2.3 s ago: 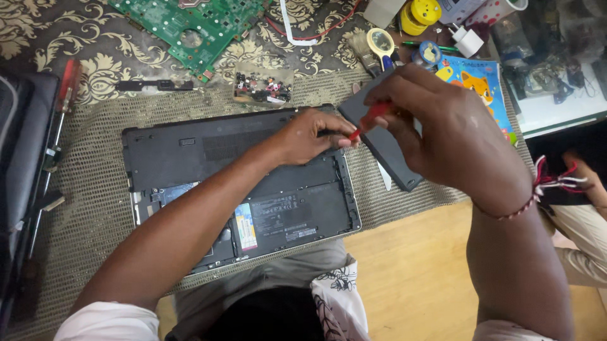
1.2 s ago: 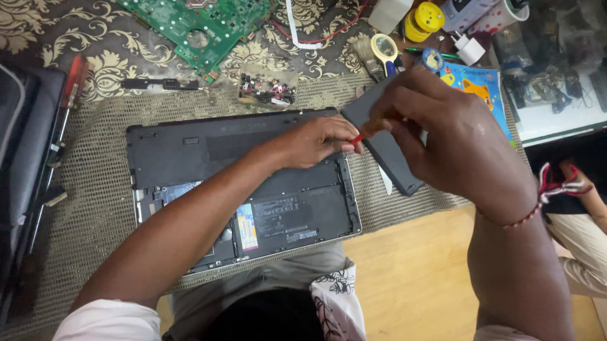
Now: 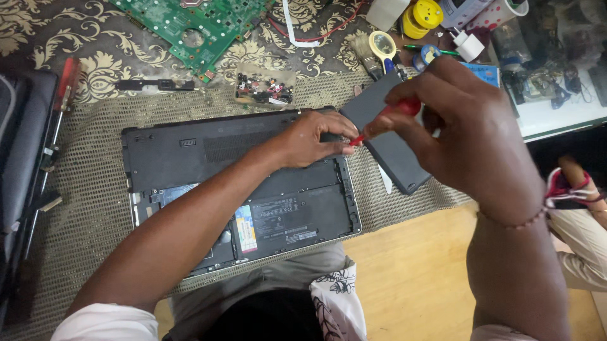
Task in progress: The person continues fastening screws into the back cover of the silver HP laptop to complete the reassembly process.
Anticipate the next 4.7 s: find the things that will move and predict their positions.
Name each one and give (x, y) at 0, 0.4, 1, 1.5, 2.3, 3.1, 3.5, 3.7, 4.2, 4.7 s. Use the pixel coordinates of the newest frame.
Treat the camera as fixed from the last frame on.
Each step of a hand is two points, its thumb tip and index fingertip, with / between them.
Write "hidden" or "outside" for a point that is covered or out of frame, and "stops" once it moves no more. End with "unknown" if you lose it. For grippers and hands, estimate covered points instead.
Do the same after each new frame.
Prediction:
red screwdriver with brown-taped handle: (381, 123) (378, 119) (378, 127) (385, 129) (404, 129) (385, 128) (383, 129) (384, 129) (382, 133) (378, 127)
left hand: (355, 152)/(359, 145) (355, 151)/(356, 146) (354, 153)/(357, 145) (352, 148)/(359, 151) (349, 143)/(362, 142) (337, 143)/(361, 145) (336, 140)/(358, 144) (337, 141)/(357, 143) (346, 152)/(360, 147) (356, 149)/(353, 155)
right hand: (381, 114)/(392, 110) (382, 123)/(404, 107) (413, 120)/(384, 114) (395, 122)/(429, 132) (434, 121)/(432, 107) (393, 127)/(399, 115) (397, 128)/(395, 115) (391, 129)/(397, 117) (415, 131)/(376, 132) (383, 118)/(406, 119)

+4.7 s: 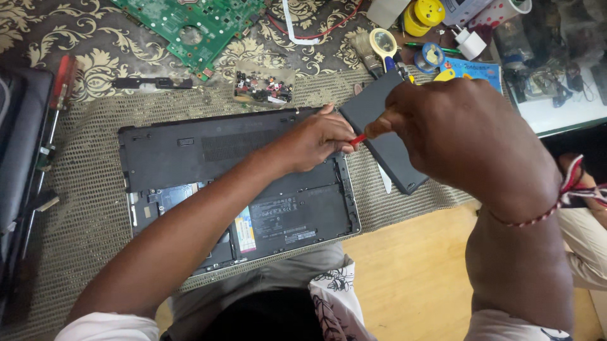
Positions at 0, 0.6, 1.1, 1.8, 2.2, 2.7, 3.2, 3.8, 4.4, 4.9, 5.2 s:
red screwdriver with brown-taped handle: (378, 128) (379, 131) (378, 128) (370, 134) (366, 131) (370, 121) (366, 131) (372, 126) (368, 132) (377, 126) (382, 129)
left hand: (356, 149)/(353, 155) (354, 150)/(355, 154) (353, 143)/(352, 156) (356, 148)/(362, 148) (352, 141)/(352, 152) (350, 136)/(352, 149) (356, 145)/(350, 151) (355, 145)/(350, 150) (356, 157)/(357, 150) (355, 154)/(352, 152) (356, 150)/(358, 142)
right hand: (383, 119)/(407, 120) (379, 123)/(400, 121) (399, 129)/(398, 115) (370, 125)/(395, 118) (381, 127)/(373, 123) (380, 124)/(378, 108) (375, 133)/(378, 114) (383, 118)/(382, 120) (365, 110)/(389, 108) (386, 146)/(382, 117) (376, 110)/(414, 118)

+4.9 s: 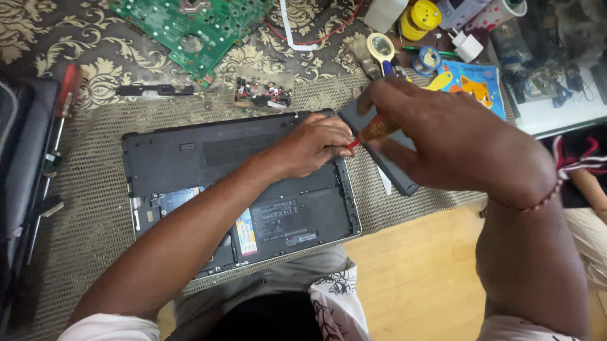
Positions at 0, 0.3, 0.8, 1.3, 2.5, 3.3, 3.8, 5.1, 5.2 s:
red screwdriver with brown-taped handle: (374, 128) (378, 130) (380, 123) (399, 32) (384, 47) (455, 126) (374, 209) (381, 215) (397, 203)
left hand: (354, 156)/(351, 154) (354, 152)/(356, 144) (347, 138)/(356, 142) (341, 143)/(359, 139) (325, 140)/(350, 143) (322, 144)/(345, 146) (330, 135)/(344, 147) stops
right hand: (382, 147)/(378, 119) (372, 112)/(410, 119) (374, 99)/(399, 99) (443, 13)/(437, 24) (410, 39)/(409, 45) (479, 71)/(486, 63) (371, 166)/(360, 143) (380, 178)/(372, 146) (414, 162)/(408, 136)

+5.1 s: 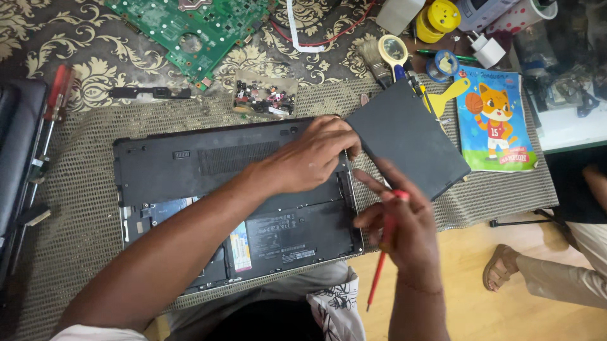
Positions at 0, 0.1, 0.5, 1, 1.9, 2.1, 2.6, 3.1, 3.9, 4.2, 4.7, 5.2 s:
red screwdriver with brown-taped handle: (387, 237) (405, 226) (417, 157) (388, 143) (377, 141) (373, 139) (375, 143) (379, 142) (375, 134) (379, 141) stops
left hand: (336, 148)/(354, 160) (339, 149)/(352, 160) (327, 157)/(352, 166) (331, 160)/(353, 163) (353, 167)/(361, 166) (357, 170)/(354, 159) (358, 173)/(355, 163) (355, 168)/(354, 168) (361, 179)/(341, 162) (356, 171)/(355, 166) (358, 176)/(352, 159) (356, 169)/(357, 165)
right hand: (387, 197)/(380, 160) (426, 184)/(420, 153) (463, 128)/(464, 116) (422, 118)/(419, 113) (408, 113)/(366, 104) (405, 110)/(370, 101) (380, 117)/(372, 110) (379, 111)/(375, 109) (367, 109)/(374, 95) (380, 106)/(394, 92) (382, 105)/(392, 100) (380, 103)/(394, 99)

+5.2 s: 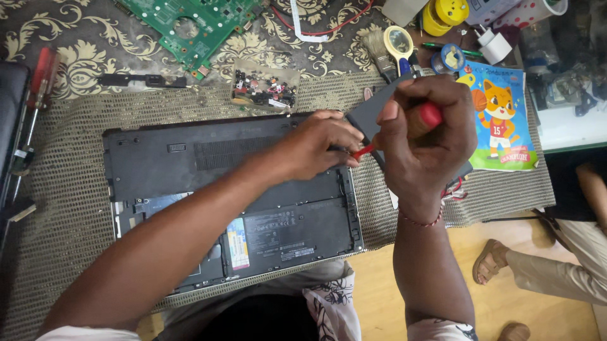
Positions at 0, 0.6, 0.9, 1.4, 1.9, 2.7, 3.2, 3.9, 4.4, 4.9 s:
red screwdriver with brown-taped handle: (390, 135) (393, 139) (388, 146) (381, 138) (383, 146) (377, 143) (382, 151) (377, 149) (382, 142) (381, 141)
right hand: (393, 98)/(408, 95) (419, 148)/(391, 107) (397, 141)/(368, 107) (372, 145)/(383, 117) (405, 145)/(371, 110) (398, 140)/(392, 118) (398, 159)/(398, 138) (413, 158)/(372, 139) (377, 144)/(398, 112) (380, 135)/(390, 120)

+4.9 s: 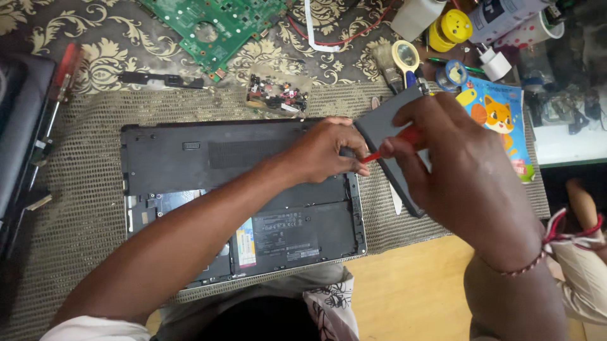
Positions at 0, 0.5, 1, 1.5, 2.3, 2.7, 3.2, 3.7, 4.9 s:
red screwdriver with brown-taped handle: (391, 147) (392, 149) (391, 143) (388, 149) (394, 150) (400, 151) (420, 157) (405, 158) (386, 165)
left hand: (371, 175)/(365, 165) (364, 166)/(363, 169) (365, 169)/(366, 168) (364, 177)/(364, 171) (365, 173)/(359, 173) (375, 124)/(403, 115) (416, 172)/(426, 114) (406, 172)/(416, 164) (385, 181)/(372, 167)
right hand: (391, 141)/(400, 127) (395, 133)/(410, 114) (392, 134)/(416, 111) (389, 144)/(402, 135) (383, 140)/(425, 119) (406, 129)/(387, 106) (496, 120)/(444, 38) (420, 115)/(428, 118) (390, 141)/(407, 125)

